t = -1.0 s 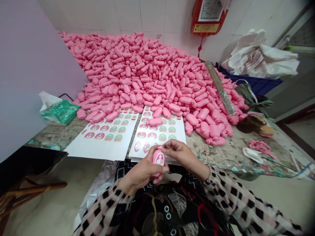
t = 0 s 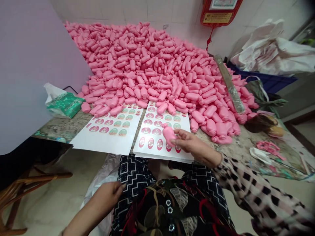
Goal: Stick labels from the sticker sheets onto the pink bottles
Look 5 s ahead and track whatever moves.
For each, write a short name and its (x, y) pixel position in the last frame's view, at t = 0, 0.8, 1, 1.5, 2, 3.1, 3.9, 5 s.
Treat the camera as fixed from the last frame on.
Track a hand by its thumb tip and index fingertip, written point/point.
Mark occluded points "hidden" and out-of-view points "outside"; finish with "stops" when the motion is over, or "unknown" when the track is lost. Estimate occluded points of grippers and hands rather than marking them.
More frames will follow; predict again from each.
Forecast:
pink bottle: (169, 135) (192, 161) (191, 162) (190, 164) (190, 164) (181, 156) (178, 154) (114, 198)
pink oval sticker: (178, 147) (178, 147) (178, 147) (178, 147) (178, 147) (196, 138) (176, 154) hidden
left hand: (132, 181)/(131, 188) (188, 166)/(192, 153) (187, 166)/(192, 152) (187, 166)/(193, 153) (187, 166)/(192, 152) (183, 144)/(187, 143) (171, 136)/(181, 142) (116, 204)/(116, 205)
right hand: (171, 141)/(169, 135) (196, 143)/(195, 144) (195, 143)/(194, 144) (194, 145)/(193, 146) (193, 143)/(193, 144) (199, 140)/(202, 142) (181, 153)/(185, 155) (194, 131)/(195, 128)

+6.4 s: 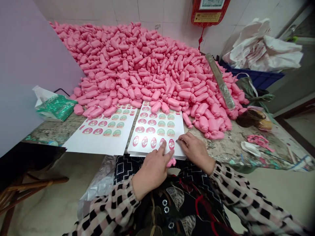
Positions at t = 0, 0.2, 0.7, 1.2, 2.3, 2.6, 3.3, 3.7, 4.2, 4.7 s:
pink bottle: (171, 162) (170, 163) (171, 163) (172, 162) (163, 158) (160, 156) (160, 152) (159, 153) (109, 193) hidden
pink bottle: (187, 119) (187, 119) (187, 119) (187, 119) (187, 119) (187, 119) (187, 119) (187, 119) (187, 119) (179, 125)
pink oval sticker: (171, 144) (171, 144) (171, 144) (171, 144) (174, 140) (174, 138) (161, 153) (161, 153) hidden hidden
left hand: (165, 165)/(173, 151) (165, 166)/(174, 152) (165, 166)/(175, 151) (166, 167)/(176, 151) (166, 165)/(176, 152) (160, 145)/(167, 144) (155, 138)/(166, 141) (169, 152)/(166, 146) (118, 185)/(116, 194) (112, 192)/(110, 203)
right hand: (179, 141)/(179, 141) (178, 141)/(178, 142) (178, 145)/(177, 146) (175, 142)/(177, 144) (176, 137)/(180, 138) (178, 137)/(181, 139) (166, 150)/(169, 151) (168, 153)/(169, 154) (190, 128)/(189, 121) (185, 129)/(185, 124)

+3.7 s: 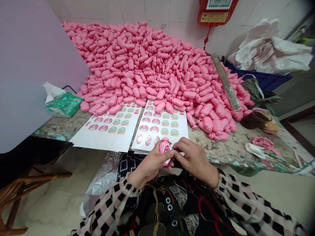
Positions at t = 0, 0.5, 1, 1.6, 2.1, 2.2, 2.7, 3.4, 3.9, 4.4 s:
pink bottle: (165, 151) (113, 187) hidden hidden hidden hidden hidden hidden hidden hidden
pink bottle: (191, 119) (191, 119) (184, 125) (160, 159) (166, 161) (166, 161) hidden hidden (152, 153) (159, 150)
pink oval sticker: (166, 142) (166, 142) (166, 142) (166, 142) (166, 142) (166, 142) (166, 142) (166, 141) (170, 132) (160, 150)
left hand: (175, 150)/(171, 144) (122, 181)/(120, 190) (116, 187)/(114, 198) (162, 164)/(164, 158) (164, 161)/(170, 149) (164, 161)/(170, 149) (163, 161)/(171, 148) (163, 162)/(171, 148) (158, 154)/(157, 140) (152, 134)/(164, 136)
right hand: (173, 151)/(174, 152) (194, 128)/(193, 120) (190, 128)/(190, 124) (176, 141)/(174, 140) (173, 140)/(173, 141) (173, 140)/(173, 141) (172, 142)/(172, 145) (168, 139)/(172, 140) (174, 132)/(178, 135) (165, 149)/(169, 150)

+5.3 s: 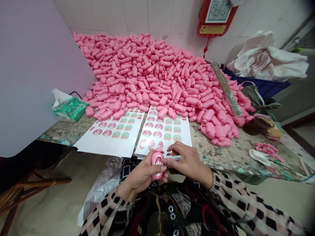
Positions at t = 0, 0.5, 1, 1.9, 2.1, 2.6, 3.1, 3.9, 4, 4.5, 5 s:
pink bottle: (157, 165) (114, 197) hidden hidden hidden hidden hidden hidden hidden hidden hidden
pink bottle: (172, 113) (171, 112) (174, 112) (160, 163) (161, 164) (162, 164) (162, 165) (162, 165) (162, 166) (160, 168) (155, 155)
pink oval sticker: (160, 146) (160, 146) (160, 146) (160, 146) (160, 146) (160, 146) (160, 146) (160, 147) (160, 147) (165, 140) (157, 155)
left hand: (168, 168)/(164, 155) (120, 192)/(122, 196) (116, 200)/(114, 213) (161, 167)/(165, 155) (161, 168)/(166, 155) (160, 167)/(167, 153) (160, 166)/(167, 152) (161, 166)/(167, 150) (161, 165)/(167, 150) (160, 169)/(167, 155) (149, 142)/(162, 143)
right hand: (164, 162)/(167, 154) (170, 120)/(171, 118) (176, 117)/(179, 115) (167, 144)/(167, 144) (167, 144)/(168, 145) (167, 144)/(168, 147) (167, 146)/(168, 148) (164, 145)/(167, 147) (164, 145)/(166, 147) (168, 137)/(172, 140) (163, 153)/(167, 155)

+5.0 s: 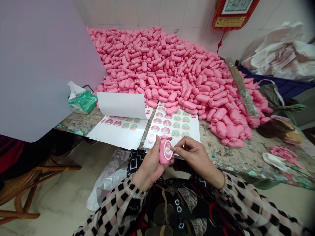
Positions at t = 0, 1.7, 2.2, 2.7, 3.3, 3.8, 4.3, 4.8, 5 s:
pink bottle: (172, 109) (171, 111) (157, 156) (159, 155) (161, 158) (161, 158) (162, 158) (154, 162) (151, 154)
pink oval sticker: (160, 140) (160, 140) (160, 140) (160, 140) (160, 140) (160, 140) (160, 141) (168, 132) (161, 142)
right hand: (173, 149)/(177, 151) (176, 117)/(173, 111) (171, 160)/(163, 155) (169, 138)/(167, 138) (167, 138)/(167, 140) (166, 141)/(165, 143) (163, 138)/(165, 141) (170, 132)/(174, 135) (166, 140)/(170, 142)

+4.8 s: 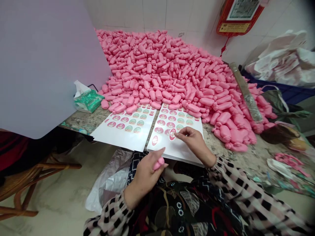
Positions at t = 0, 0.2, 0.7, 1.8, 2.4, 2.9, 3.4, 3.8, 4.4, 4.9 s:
pink bottle: (158, 164) (156, 155) (162, 153) (138, 170) (122, 192) hidden hidden hidden hidden hidden
pink bottle: hidden (194, 108) (194, 108) (194, 108) (192, 106) (167, 145) (147, 156) (159, 157) stops
pink oval sticker: (172, 134) (166, 143) (163, 153) (137, 171) hidden hidden hidden hidden hidden hidden
left hand: (165, 162)/(165, 149) (152, 141)/(162, 143) (157, 136)/(169, 142) (139, 158)/(146, 158) (123, 195)/(124, 195) (137, 176)/(138, 180) (154, 158)/(153, 150) (158, 159)/(162, 146) stops
right hand: (175, 134)/(179, 137) (171, 142)/(175, 144) (168, 152)/(171, 153) (157, 153)/(158, 146) (190, 112)/(192, 104) (167, 147)/(164, 142) (165, 140)/(163, 141) (162, 136)/(163, 137) (163, 136)/(164, 137) (162, 138)/(163, 140)

